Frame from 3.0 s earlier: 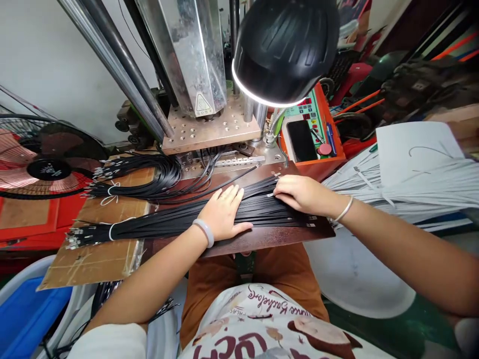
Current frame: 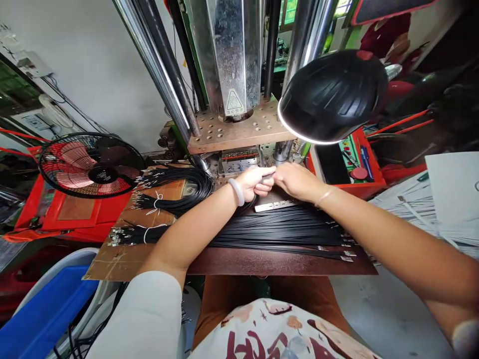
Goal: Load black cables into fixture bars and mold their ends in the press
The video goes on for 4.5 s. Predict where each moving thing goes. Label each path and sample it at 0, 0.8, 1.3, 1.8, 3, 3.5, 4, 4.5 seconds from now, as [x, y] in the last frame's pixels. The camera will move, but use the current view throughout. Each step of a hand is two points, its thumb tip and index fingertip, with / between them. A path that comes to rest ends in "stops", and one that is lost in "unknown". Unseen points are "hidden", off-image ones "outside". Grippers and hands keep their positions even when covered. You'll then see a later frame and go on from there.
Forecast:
metal fixture bar: [277, 205] [248, 197] [257, 194] [267, 191] stops
small bunch of black cables: [251, 202] [187, 201] [189, 202] hidden hidden hidden hidden hidden
left hand: [279, 166]/[284, 180] [162, 212]/[171, 201] [162, 213]/[168, 205] [153, 217]/[155, 217] [102, 231]/[108, 229] [156, 223]/[161, 223] [227, 216]/[229, 221] [218, 208]/[221, 208]
right hand: [276, 176]/[274, 175] [250, 196]/[251, 197] [253, 204]/[250, 203] [309, 210]/[298, 205] unknown

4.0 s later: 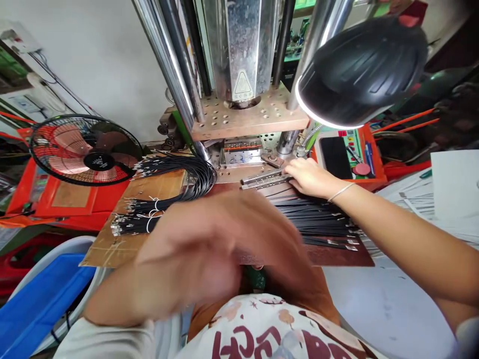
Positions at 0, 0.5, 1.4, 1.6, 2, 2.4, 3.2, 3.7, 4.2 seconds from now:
metal fixture bar: [267, 182] [267, 182] [267, 182] [267, 182] [267, 182] hidden hidden [257, 192] [258, 186]
small bunch of black cables: hidden hidden [291, 190] [299, 188] [292, 195] [293, 187] [272, 196] [228, 173] [247, 189]
left hand: [234, 203]/[234, 210] [220, 199]/[222, 199] [286, 203]/[273, 201] [297, 200]/[285, 199] [281, 212]/[278, 203] [282, 197]/[277, 198] [282, 184]/[295, 179] [260, 150]/[262, 155] [258, 175]/[263, 177]
right hand: [292, 181]/[288, 179] [308, 192]/[313, 196] [365, 177]/[374, 173] [388, 176]/[395, 172] [387, 177]/[391, 173] [336, 186]/[338, 173] [296, 179]/[284, 171] [275, 193]/[272, 192] [264, 182]/[266, 188]

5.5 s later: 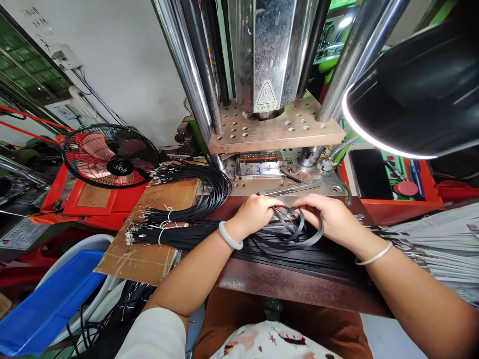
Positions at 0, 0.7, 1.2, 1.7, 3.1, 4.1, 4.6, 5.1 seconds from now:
metal fixture bar: [284, 214] [285, 217] [287, 220] [289, 219] [283, 211] [275, 208] [262, 161] [266, 162]
small bunch of black cables: [290, 227] [292, 228] [293, 229] [292, 236] [286, 231] [272, 229] [267, 197] [263, 193]
left hand: [272, 208]/[284, 208] [269, 209]/[276, 210] [269, 208]/[279, 209] [273, 214]/[280, 216] [262, 205]/[268, 207] [251, 196]/[254, 196] [241, 170]/[248, 164] [245, 160]/[254, 154]
right hand: [297, 210]/[295, 212] [300, 210]/[298, 214] [301, 208]/[298, 211] [299, 211]/[295, 216] [297, 213]/[296, 213] [306, 211]/[305, 207] unknown

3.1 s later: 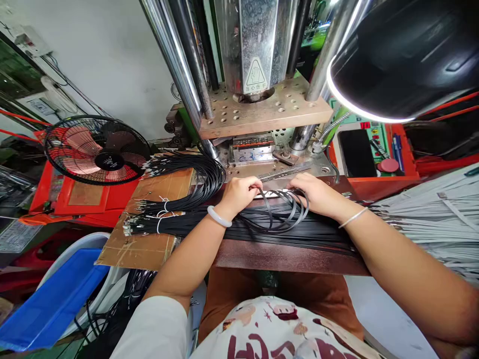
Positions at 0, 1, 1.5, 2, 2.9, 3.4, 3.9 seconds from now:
metal fixture bar: [275, 193] [268, 192] [253, 148] [258, 149] [251, 147] stops
small bunch of black cables: [278, 211] [266, 212] [261, 183] [257, 179] stops
left hand: [255, 190]/[261, 190] [245, 180]/[247, 181] [233, 157]/[240, 151] [238, 148]/[246, 142] [219, 275]/[233, 263] [202, 248]/[203, 243] [203, 251]/[204, 245]
right hand: [288, 195]/[288, 194] [297, 193]/[296, 189] unknown

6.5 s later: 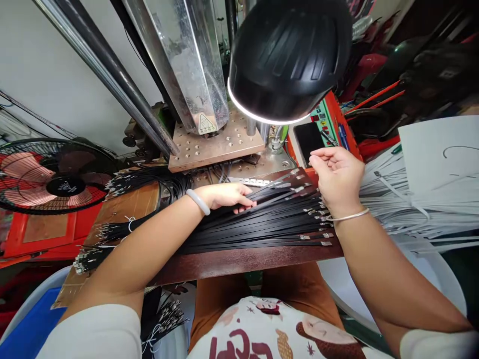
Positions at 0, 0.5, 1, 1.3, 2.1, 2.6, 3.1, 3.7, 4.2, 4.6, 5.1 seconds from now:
metal fixture bar: [258, 182] [258, 182] [258, 182] [258, 182] [258, 182] [241, 200] [245, 207] [245, 207] [258, 202] [267, 197] [262, 201]
small bunch of black cables: [268, 194] [273, 190] [268, 186] [268, 185] [253, 196] [210, 178] [225, 182] [241, 202] [256, 225] [264, 222] [260, 226]
left hand: [261, 208]/[250, 209] [265, 200]/[255, 202] [263, 196]/[255, 199] [260, 194]/[255, 197] [252, 181]/[257, 170] [235, 156]/[241, 160] [244, 171]/[247, 166] [248, 188]/[253, 190] [252, 197]/[263, 197] [256, 199]/[260, 202] [247, 200]/[256, 201]
right hand: [311, 156]/[311, 154] [316, 153]/[307, 151] [282, 198]/[286, 203] [279, 197]/[287, 202] [276, 181]/[269, 180] [258, 197]/[252, 196] [243, 183]/[248, 188] [266, 185]/[263, 189] [269, 200]/[262, 204] [285, 188]/[274, 184] [277, 193]/[273, 198]

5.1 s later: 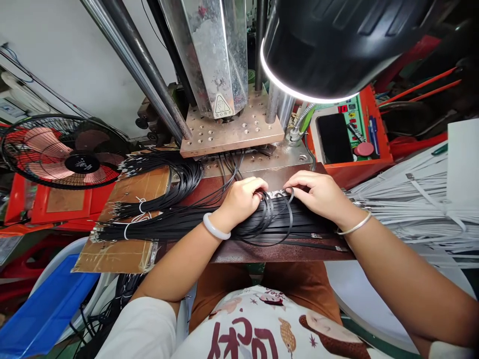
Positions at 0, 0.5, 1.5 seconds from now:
left hand: [257, 192]/[266, 194] [260, 186]/[270, 189] [262, 200]/[264, 201]
right hand: [290, 188]/[285, 193] [284, 188]/[280, 185] [270, 194]/[270, 200]

